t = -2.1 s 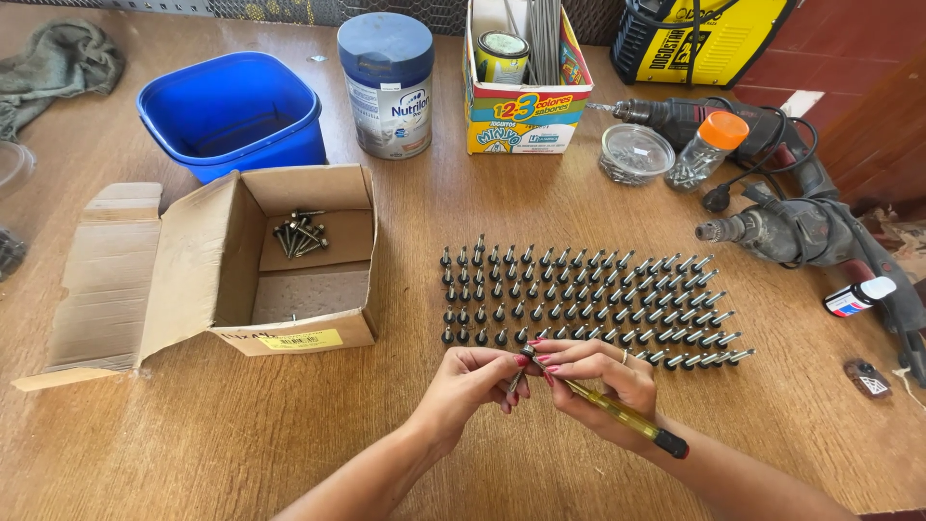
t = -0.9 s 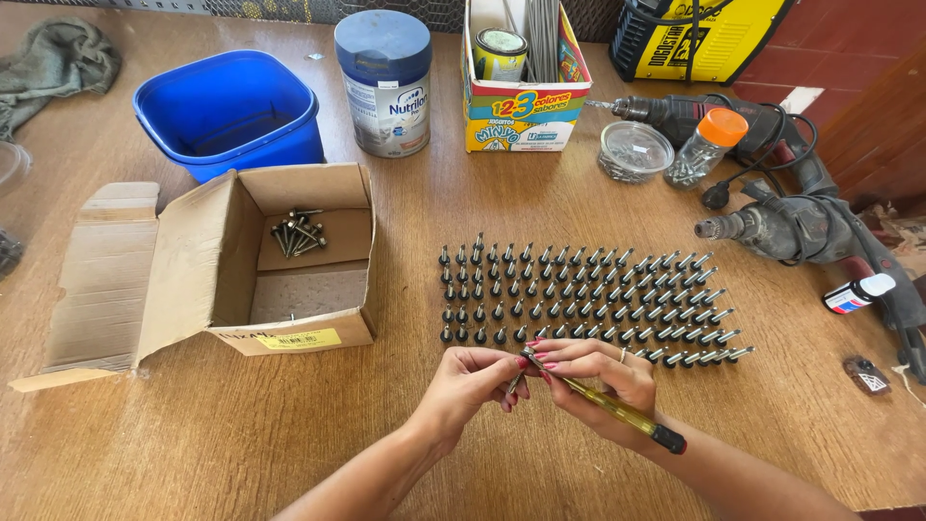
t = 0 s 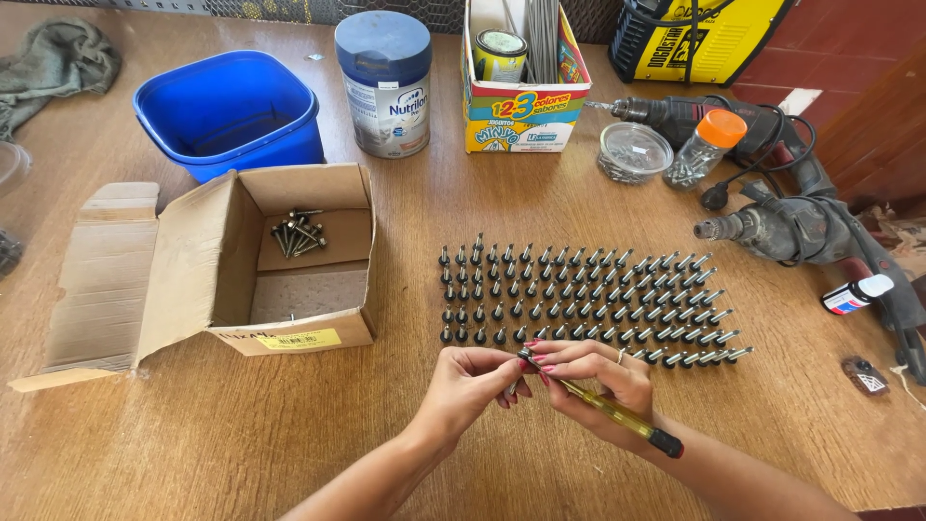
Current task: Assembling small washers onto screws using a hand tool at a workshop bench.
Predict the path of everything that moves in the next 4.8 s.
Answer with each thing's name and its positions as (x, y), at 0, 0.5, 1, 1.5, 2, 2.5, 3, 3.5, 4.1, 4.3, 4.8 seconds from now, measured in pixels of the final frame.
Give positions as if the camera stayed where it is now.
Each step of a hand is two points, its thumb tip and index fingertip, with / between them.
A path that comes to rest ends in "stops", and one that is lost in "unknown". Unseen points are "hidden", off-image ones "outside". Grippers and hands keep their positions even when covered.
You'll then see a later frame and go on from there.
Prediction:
right hand: (543, 387)/(548, 375) (539, 384)/(546, 376) (546, 381)/(555, 376) (549, 384)/(558, 381) (548, 384)/(556, 379) (545, 384)/(552, 376) (537, 382)/(546, 375) (547, 387)/(557, 383) (538, 384)/(542, 375) (550, 367)/(556, 357) (545, 376)/(556, 373)

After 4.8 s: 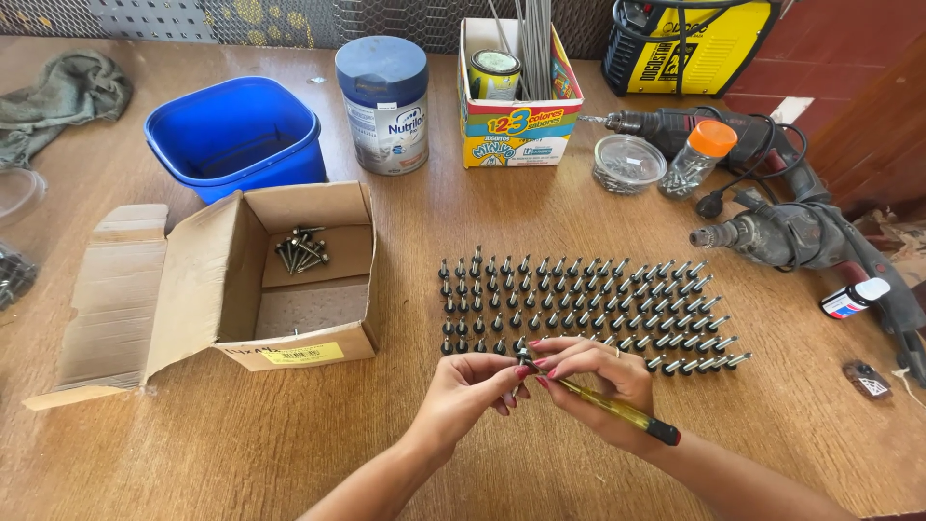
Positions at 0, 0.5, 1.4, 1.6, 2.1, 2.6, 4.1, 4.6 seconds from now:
left hand: (526, 371)/(532, 371) (526, 372)/(535, 371) (528, 381)/(540, 385) (528, 379)/(541, 387) (539, 399)/(535, 388) (536, 388)/(539, 394) (526, 377)/(540, 387) (532, 380)/(537, 391)

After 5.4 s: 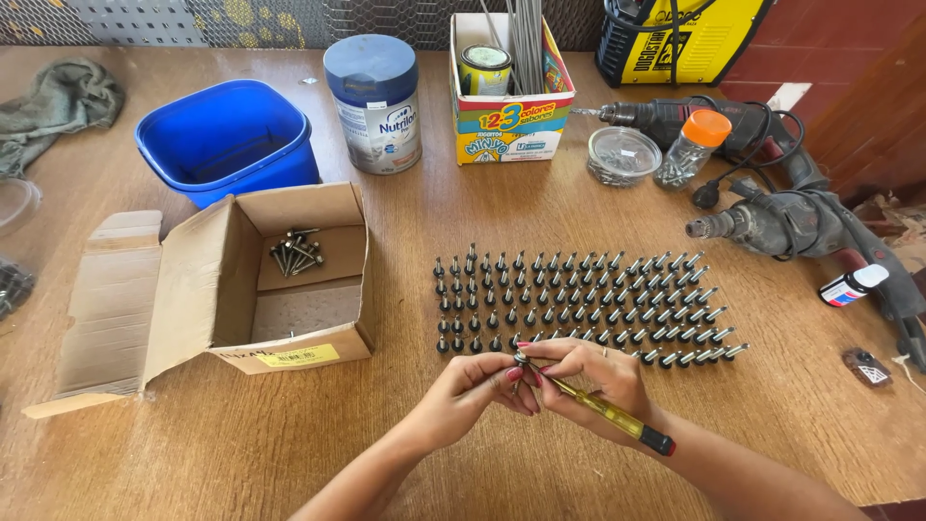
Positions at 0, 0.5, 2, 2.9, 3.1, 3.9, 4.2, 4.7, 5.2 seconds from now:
yellow-handled screwdriver: (603, 410) (608, 406) (571, 416) (635, 327) (641, 343) (623, 405) (544, 429) (607, 400) (613, 398)
hex-head screw with washer: (518, 370) (532, 400) (515, 375) (326, 322) (278, 309) stops
hex-head screw with washer: hidden hidden (615, 354) (615, 354) (615, 354) (565, 349) (520, 354) (525, 363) (522, 369)
left hand: (519, 373)/(537, 388) (524, 406)/(539, 426) (523, 382)/(530, 361) (355, 274)/(350, 272) (447, 331)/(449, 325) (546, 374)/(567, 382) (518, 357)/(531, 349) (524, 366)/(530, 366) (523, 364)/(532, 367)
right hand: (540, 387)/(549, 382) (544, 380)/(555, 373) (522, 400)/(521, 393) (597, 293)/(586, 288) (600, 330)/(600, 318) (584, 382)/(584, 370) (540, 412)/(519, 397) (571, 369)/(568, 350) (555, 371)/(555, 356)

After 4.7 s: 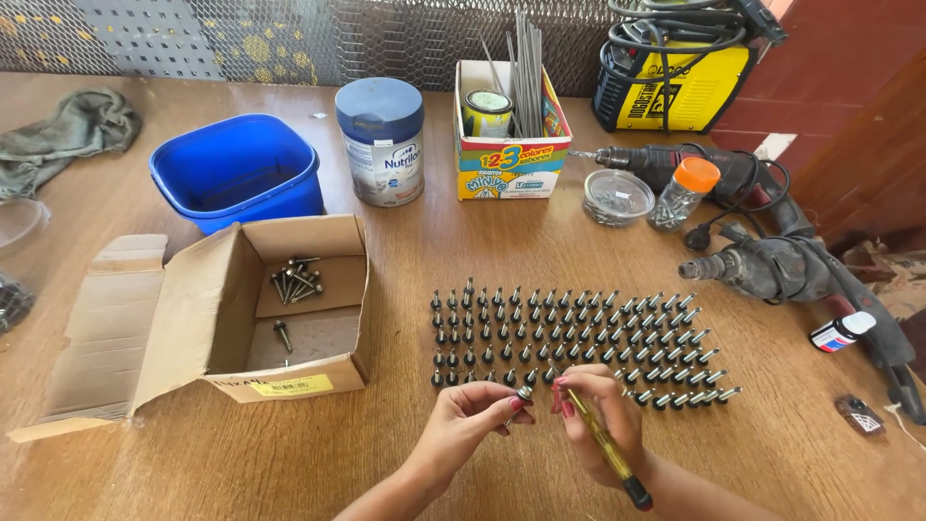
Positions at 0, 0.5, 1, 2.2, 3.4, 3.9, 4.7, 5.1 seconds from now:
yellow-handled screwdriver: (602, 440) (608, 438) (613, 454) (610, 456) (600, 459) (597, 458) (614, 458) (608, 458)
left hand: (520, 402)/(526, 402) (519, 399)/(528, 404) (521, 401)/(535, 407) (526, 409)/(533, 411) (528, 412)/(526, 411) (527, 414)/(524, 413) (527, 409)/(538, 408) (537, 422)/(541, 410)
right hand: (567, 407)/(564, 387) (551, 408)/(552, 393) (542, 419)/(556, 424) (542, 423)/(555, 426) (535, 422)/(548, 424) (532, 421)/(545, 421) (546, 424)/(558, 424) (539, 425)/(553, 425)

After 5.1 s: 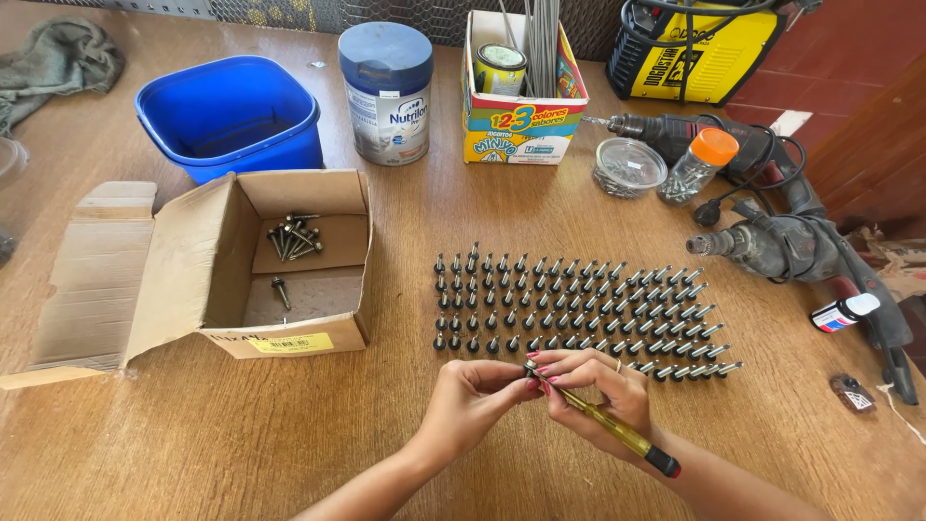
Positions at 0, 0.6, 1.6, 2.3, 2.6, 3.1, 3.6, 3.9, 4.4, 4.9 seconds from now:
left hand: (539, 388)/(543, 376) (534, 382)/(547, 382) (537, 393)/(548, 384) (534, 384)/(552, 392) (541, 391)/(553, 391) (532, 375)/(548, 389) (535, 380)/(553, 398) (534, 381)/(554, 397) (533, 380)/(555, 403) (528, 392)/(545, 397)

